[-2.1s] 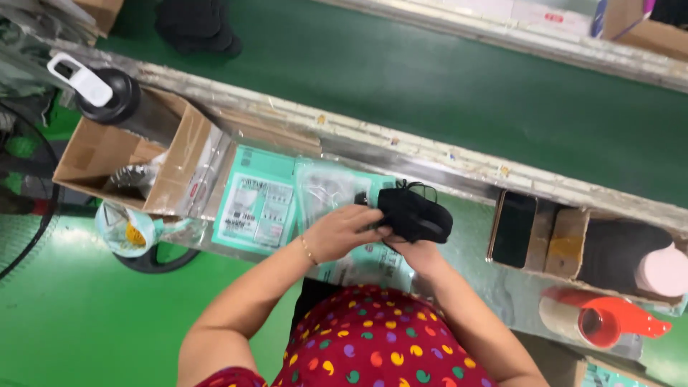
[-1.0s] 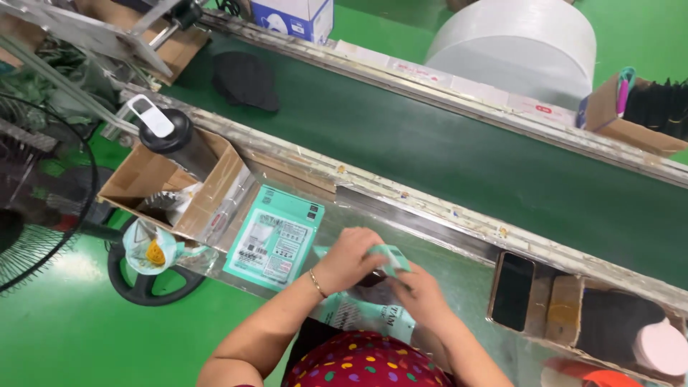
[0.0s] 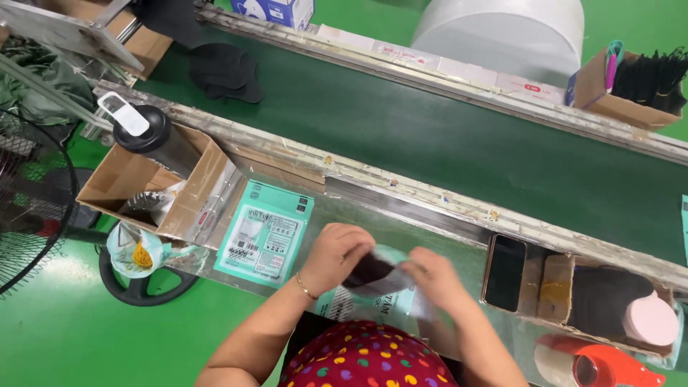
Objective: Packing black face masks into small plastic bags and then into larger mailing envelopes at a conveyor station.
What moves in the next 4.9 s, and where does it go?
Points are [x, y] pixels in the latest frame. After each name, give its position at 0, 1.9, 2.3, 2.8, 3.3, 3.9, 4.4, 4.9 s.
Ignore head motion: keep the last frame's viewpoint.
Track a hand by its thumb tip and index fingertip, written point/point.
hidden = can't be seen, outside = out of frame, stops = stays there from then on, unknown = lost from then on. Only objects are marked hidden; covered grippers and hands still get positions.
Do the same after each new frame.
stack of black face masks: [225, 73] [225, 73] [225, 73] [225, 73] [225, 73] [225, 73] [299, 82] [310, 93]
left hand: [369, 250]/[368, 243] [384, 262]/[383, 247] [381, 262]/[380, 247] [383, 265]/[382, 249] [383, 263]/[383, 246] [381, 246]/[382, 231] [321, 112]/[299, 74] [311, 106]/[313, 92]

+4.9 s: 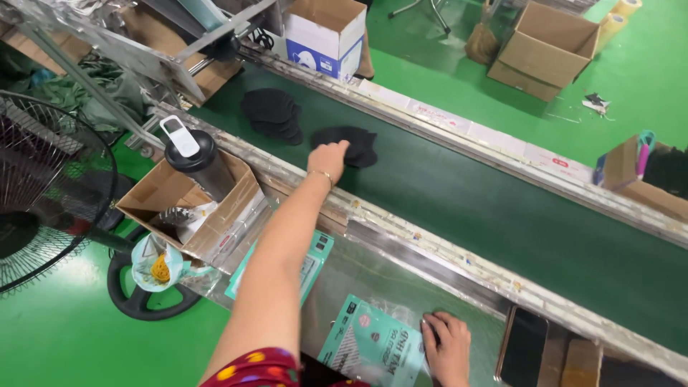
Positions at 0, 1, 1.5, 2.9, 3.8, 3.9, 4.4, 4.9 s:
stack of black face masks: [345, 145] [401, 324] [411, 321] [430, 308] [423, 309] [409, 316] [358, 356] [377, 350]
teal and clear plastic bag: [288, 264] [288, 264] [288, 264] [374, 288] [376, 286] [367, 310] [364, 347] [381, 343]
left hand: [343, 157]/[347, 144] [382, 350]/[392, 291] [330, 279]/[336, 263] [358, 329]/[364, 320] [377, 325]/[387, 314] [378, 308]/[380, 289] [392, 328]/[392, 330] [390, 338]/[387, 333]
right hand: [425, 326]/[429, 315] [390, 348]/[396, 316] [394, 336]/[396, 311] [409, 323]/[412, 309] [390, 327]/[395, 309] [386, 335]/[390, 315] [373, 356]/[368, 339] [391, 336]/[393, 321]

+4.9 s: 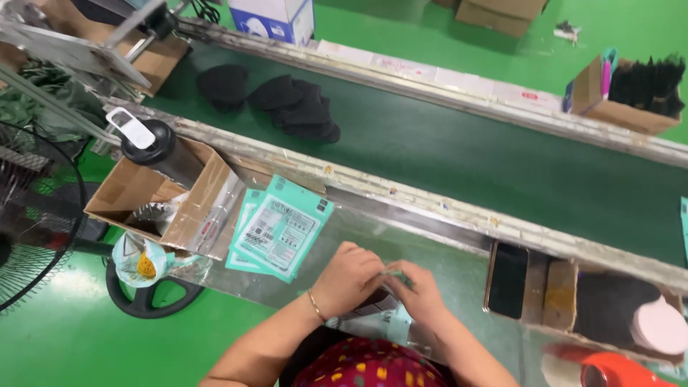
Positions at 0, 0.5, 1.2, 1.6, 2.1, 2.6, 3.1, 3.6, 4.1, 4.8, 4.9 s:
stack of black face masks: [375, 299] [378, 269] hidden hidden hidden hidden hidden hidden hidden hidden hidden
teal and clear plastic bag: [378, 292] [385, 271] hidden hidden hidden hidden hidden hidden hidden hidden hidden
stack of black face masks: [296, 108] [296, 108] [292, 103] [397, 243] [391, 279] [386, 289] [396, 275] [409, 271] [406, 260] [367, 312] [365, 307]
teal and clear plastic bag: [285, 227] [285, 227] [285, 227] [285, 227] [285, 227] [285, 227] [279, 224] [301, 223] [330, 252] [368, 297] [368, 296]
left hand: [381, 282]/[377, 277] [363, 242]/[359, 234] [305, 132]/[306, 115] [374, 269]/[401, 261] [370, 298]/[375, 246] [352, 275]/[366, 260] [303, 210]/[299, 199] [322, 231]/[323, 228] [366, 282]/[369, 273] [387, 279]/[386, 277] [380, 273]/[379, 269]
right hand: [385, 283]/[386, 269] [431, 270]/[431, 269] [409, 285]/[409, 276] [400, 262]/[407, 235] [388, 294]/[410, 252] [387, 289]/[384, 268] [400, 292]/[395, 274] [395, 281]/[395, 277] [385, 281]/[384, 275] [372, 307]/[369, 299] [372, 305]/[369, 295]

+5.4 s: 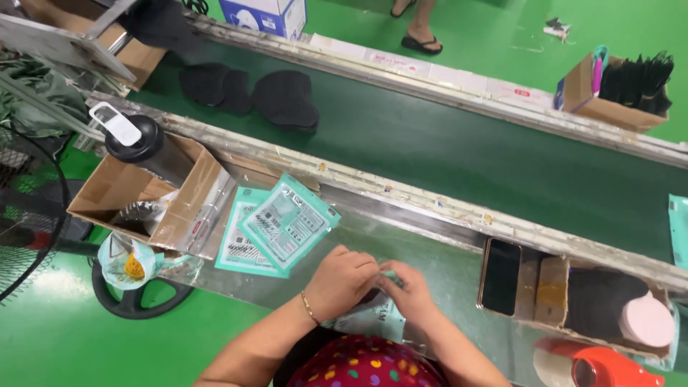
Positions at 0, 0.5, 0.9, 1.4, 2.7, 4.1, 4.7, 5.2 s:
stack of black face masks: [369, 296] [362, 289] [478, 203] hidden hidden hidden hidden hidden
teal and clear plastic bag: [372, 291] [364, 285] [503, 201] outside stops
stack of black face masks: [285, 100] [285, 100] [285, 100] [284, 95] [379, 298] [386, 275] [386, 278] [408, 257]
teal and clear plastic bag: [289, 221] [289, 221] [289, 221] [289, 221] [289, 221] [289, 220] [290, 221] [335, 249]
left hand: [375, 282]/[375, 274] [362, 263]/[356, 261] [318, 191]/[307, 167] [305, 124]/[288, 97] [362, 291]/[371, 259] [309, 209]/[306, 193] [308, 208]/[306, 203] [355, 281]/[364, 278]
right hand: [380, 285]/[378, 273] [383, 281]/[390, 277] [508, 245]/[505, 256] [399, 285]/[401, 274] [378, 306]/[380, 276] [391, 285]/[392, 264] [396, 280]/[394, 259] [394, 267]/[398, 258]

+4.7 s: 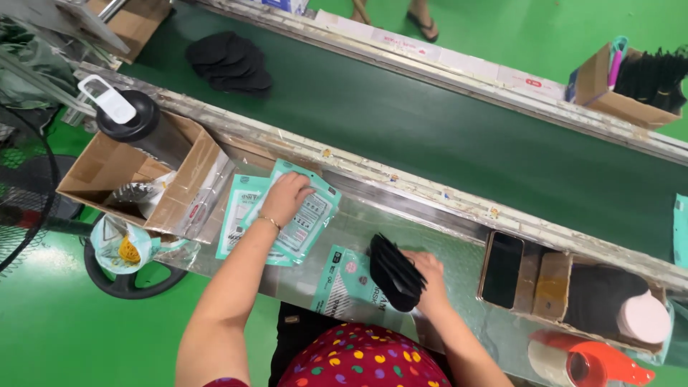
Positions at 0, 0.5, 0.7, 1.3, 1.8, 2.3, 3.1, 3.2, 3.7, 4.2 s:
stack of black face masks: [396, 273] [417, 250] [415, 256] [359, 297] [368, 287] [352, 312] [374, 297] [374, 299] [374, 291] hidden
teal and clear plastic bag: [296, 211] [343, 241] [347, 237] [355, 290] [375, 273] [361, 302] [375, 289] [377, 289] [381, 286] hidden
left hand: [312, 196]/[310, 191] [361, 273]/[370, 270] [369, 274]/[378, 269] [375, 255]/[375, 258] [378, 260]/[373, 249] [374, 286]/[365, 279] [361, 278]/[362, 270] [364, 279]/[364, 268] [366, 268]/[363, 261] [305, 181]/[293, 155]
right hand: [401, 271]/[400, 251] [400, 258]/[403, 249] [386, 270]/[387, 256] [375, 295]/[371, 287] [383, 285]/[381, 264] [378, 294]/[387, 255] [383, 288]/[386, 280] [387, 288]/[389, 280] [396, 294]/[409, 293] [541, 243]/[533, 240]

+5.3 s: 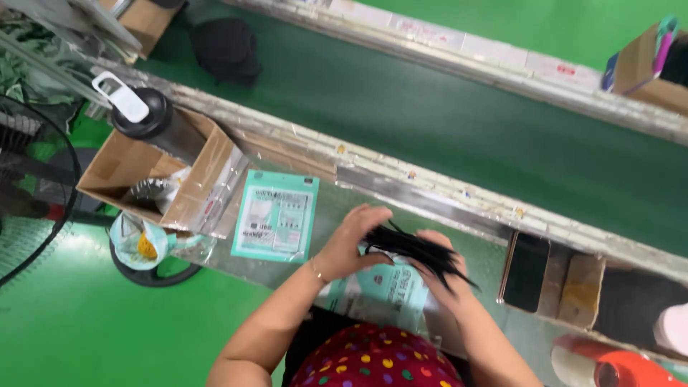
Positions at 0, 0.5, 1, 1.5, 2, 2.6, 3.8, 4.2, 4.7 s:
stack of black face masks: [414, 252] [394, 283] [422, 264] [434, 244] [399, 276] [376, 285] [457, 245] hidden hidden
teal and clear plastic bag: [275, 216] [275, 216] [281, 216] [369, 239] [361, 269] [373, 268] [453, 240] hidden hidden
left hand: [389, 262]/[395, 230] [370, 260]/[384, 239] [288, 186]/[280, 180] [369, 266]/[377, 261] [385, 248]/[382, 248] [391, 247]/[384, 247] [424, 267]/[424, 244] [464, 283]/[475, 252] [446, 283]/[454, 253]
right hand: [412, 261]/[417, 234] [393, 282]/[400, 255] [409, 268]/[405, 249] [412, 262]/[412, 249] [389, 287]/[386, 275] [405, 287]/[398, 276] [533, 276]/[530, 269] outside outside

